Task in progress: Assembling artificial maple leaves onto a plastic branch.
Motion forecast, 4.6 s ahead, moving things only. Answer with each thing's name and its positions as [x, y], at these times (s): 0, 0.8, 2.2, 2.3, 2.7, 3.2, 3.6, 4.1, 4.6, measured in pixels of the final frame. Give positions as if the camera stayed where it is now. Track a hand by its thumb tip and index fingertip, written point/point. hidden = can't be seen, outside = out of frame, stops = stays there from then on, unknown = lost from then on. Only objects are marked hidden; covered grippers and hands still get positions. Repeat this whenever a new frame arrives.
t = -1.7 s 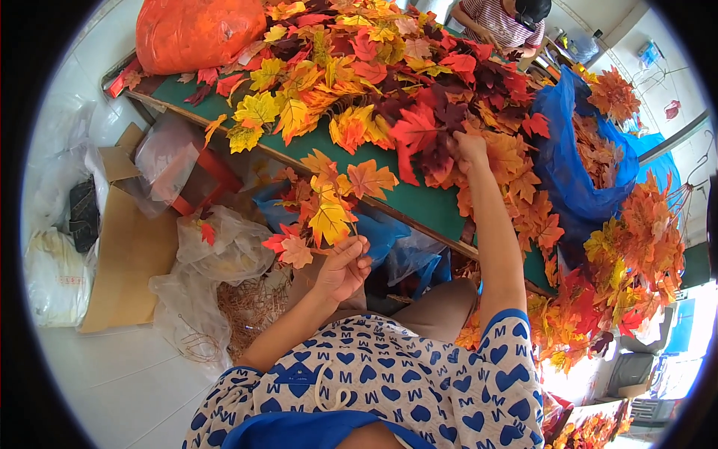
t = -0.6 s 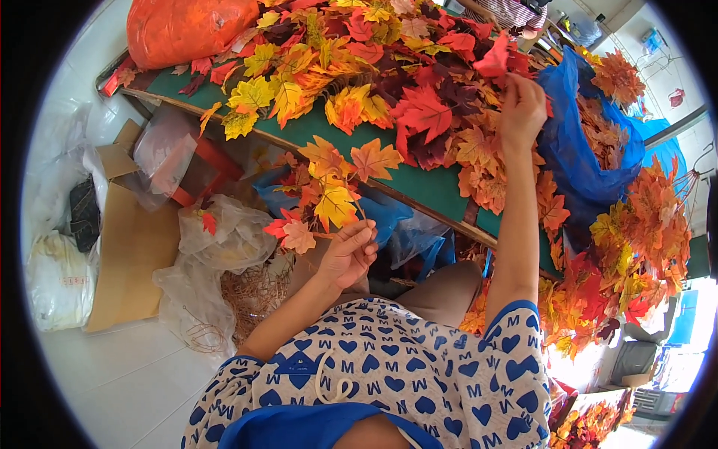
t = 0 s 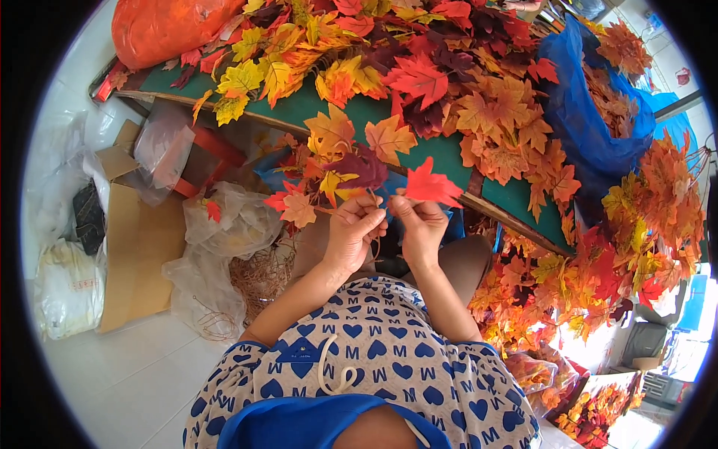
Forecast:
plastic branch with maple leaves: [331, 174] [339, 171] [340, 175] [340, 173] [345, 177] [341, 177] [334, 166] stops
red and purple leaf sprig: [417, 182] [410, 189] [399, 211] [397, 204] [390, 214] [379, 197] [370, 183] [307, 190] [301, 201]
orange leaf sprig: hidden hidden hidden hidden [509, 156] [546, 144] [460, 161] [338, 214] [392, 179]
left hand: [379, 210]/[378, 200] [387, 215]/[387, 203] [370, 209]/[370, 209] [366, 204]/[368, 203] [374, 218]/[378, 201] [363, 211]/[367, 207] [363, 206]/[365, 198] [335, 206]/[347, 189] [357, 205]/[356, 203]
right hand: [396, 199]/[398, 197] [406, 206]/[402, 204] [384, 219]/[387, 215] [402, 221]/[401, 210] [520, 145]/[529, 140] [549, 146]/[540, 128] [479, 179]/[457, 164] [373, 218]/[364, 209] [381, 209]/[379, 206]

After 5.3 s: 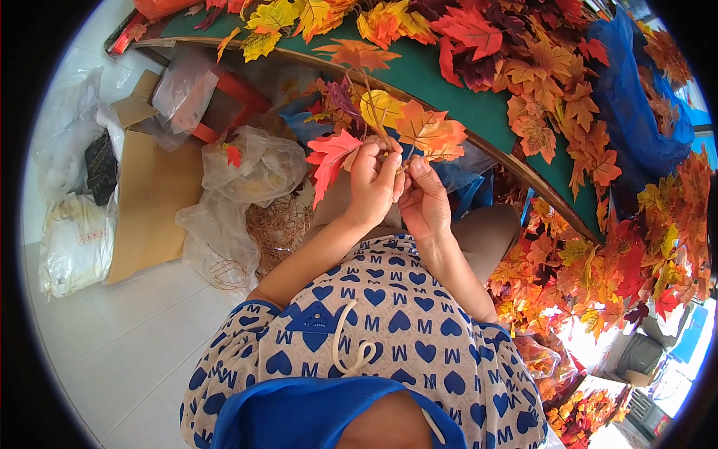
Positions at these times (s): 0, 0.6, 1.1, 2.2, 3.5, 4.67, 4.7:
plastic branch with maple leaves: [359, 112] [356, 112] [356, 113] [373, 117] [370, 119] [355, 113] [354, 114]
red and purple leaf sprig: [333, 150] [333, 152] [331, 149] [363, 126] [370, 131] [349, 113] [345, 114]
orange leaf sprig: [431, 132] [431, 132] [415, 136] [401, 160] [392, 158] [356, 157] [355, 156]
orange leaf sprig: hidden hidden [598, 156] [599, 156] [604, 79] [427, 150] [425, 145]
left hand: [397, 151]/[397, 149] [396, 151]/[396, 148] [391, 155]/[391, 151] [393, 163]/[399, 173] [405, 174]/[414, 177] [422, 168]/[427, 154] [419, 166]/[423, 154]
right hand: [421, 160]/[415, 165] [417, 160]/[411, 163] [406, 165]/[398, 177] [590, 175]/[590, 162] [617, 69]/[620, 62] [458, 155]/[454, 147] [453, 160]/[450, 152]

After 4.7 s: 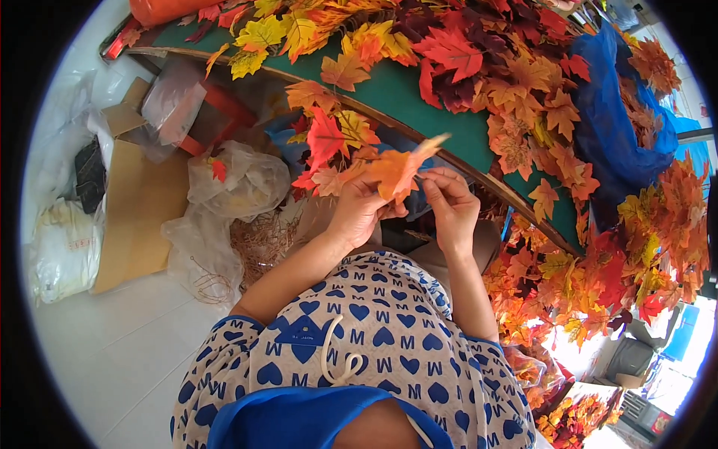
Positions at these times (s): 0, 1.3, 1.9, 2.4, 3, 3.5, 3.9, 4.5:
plastic branch with maple leaves: [334, 137] [338, 142] [335, 144] [338, 145] [334, 143] [301, 125] [321, 143] [314, 141]
red and purple leaf sprig: [325, 137] [332, 128] [334, 126] [342, 129] [319, 127] [255, 134] [282, 138] [305, 173]
orange leaf sprig: [402, 168] [427, 165] [419, 166] [422, 165] [410, 166] [317, 117] [310, 109] [317, 144]
left hand: [396, 188]/[401, 176] [403, 192]/[400, 164] [402, 191]/[400, 163] [405, 194]/[403, 166] [394, 181]/[394, 169] [328, 135]/[333, 131] [376, 176]/[378, 164] [360, 176]/[369, 168]
right hand: [429, 181]/[427, 174] [420, 180]/[418, 178] [414, 183]/[409, 185] [419, 181]/[414, 180] [403, 189]/[404, 180] [382, 187]/[370, 180] [383, 193]/[385, 182] [368, 60]/[364, 51]

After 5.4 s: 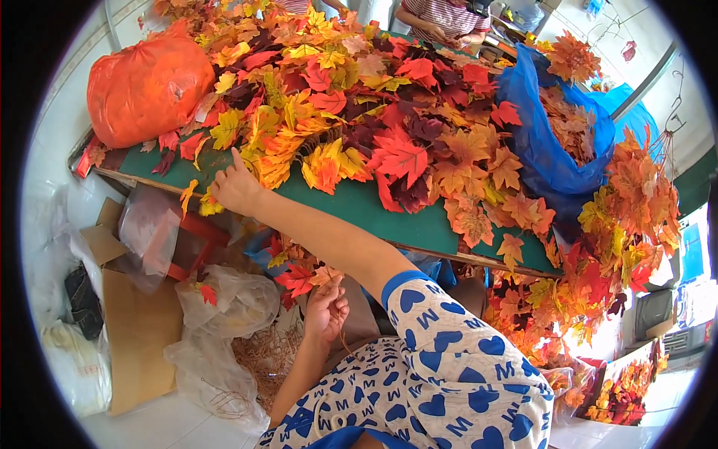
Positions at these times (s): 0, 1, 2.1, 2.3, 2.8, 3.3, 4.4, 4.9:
plastic branch with maple leaves: [301, 267] [331, 261] [326, 264] [326, 261] [327, 264] [327, 266] [325, 264] [323, 261]
red and purple leaf sprig: [295, 278] [300, 278] [302, 285] [305, 290] [304, 290] [302, 292] [301, 286] [299, 282]
orange leaf sprig: [325, 275] [366, 263] [360, 254] [338, 221] [344, 223] [336, 222] [348, 222] [348, 217]
yellow leaf sprig: [211, 202] [449, 133] [464, 147] [390, 235] [391, 247] [390, 251] [396, 249] [400, 245]
yellow leaf cluster: [215, 166] [435, 137] [442, 140] stops
left hand: [334, 286]/[338, 277] [361, 289]/[366, 278] [369, 286]/[364, 262] [380, 284]/[370, 258] [384, 286]/[376, 260] [379, 285]/[370, 262] stops
right hand: [225, 195]/[224, 183] [458, 146]/[458, 134] [468, 174]/[465, 174] [398, 260]/[397, 258] [395, 270]/[390, 268] [388, 273]/[384, 273] [395, 268]/[387, 274] [390, 271]/[389, 273]

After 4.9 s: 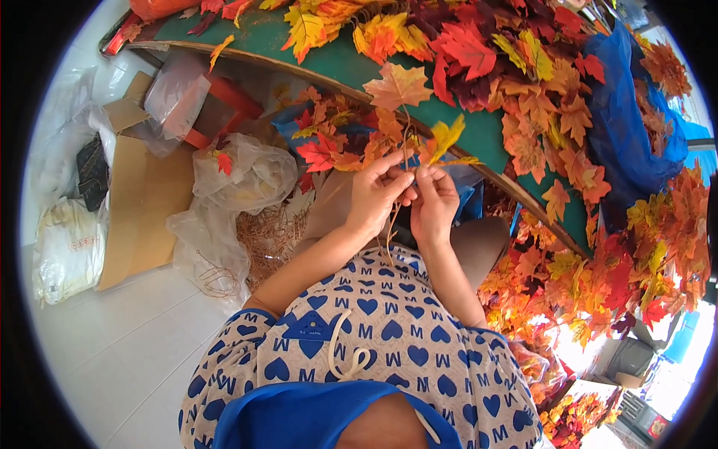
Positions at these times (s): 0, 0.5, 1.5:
orange leaf sprig: [397, 95] [412, 96] [403, 95]
yellow leaf sprig: [447, 146] [420, 145] [404, 137]
yellow-orange leaf sprig: [305, 31] [305, 31] outside
left hand: [410, 176]/[410, 154] [392, 177]/[394, 162] [370, 164]/[380, 161]
right hand: [426, 171]/[423, 172] [406, 174]/[404, 174] outside

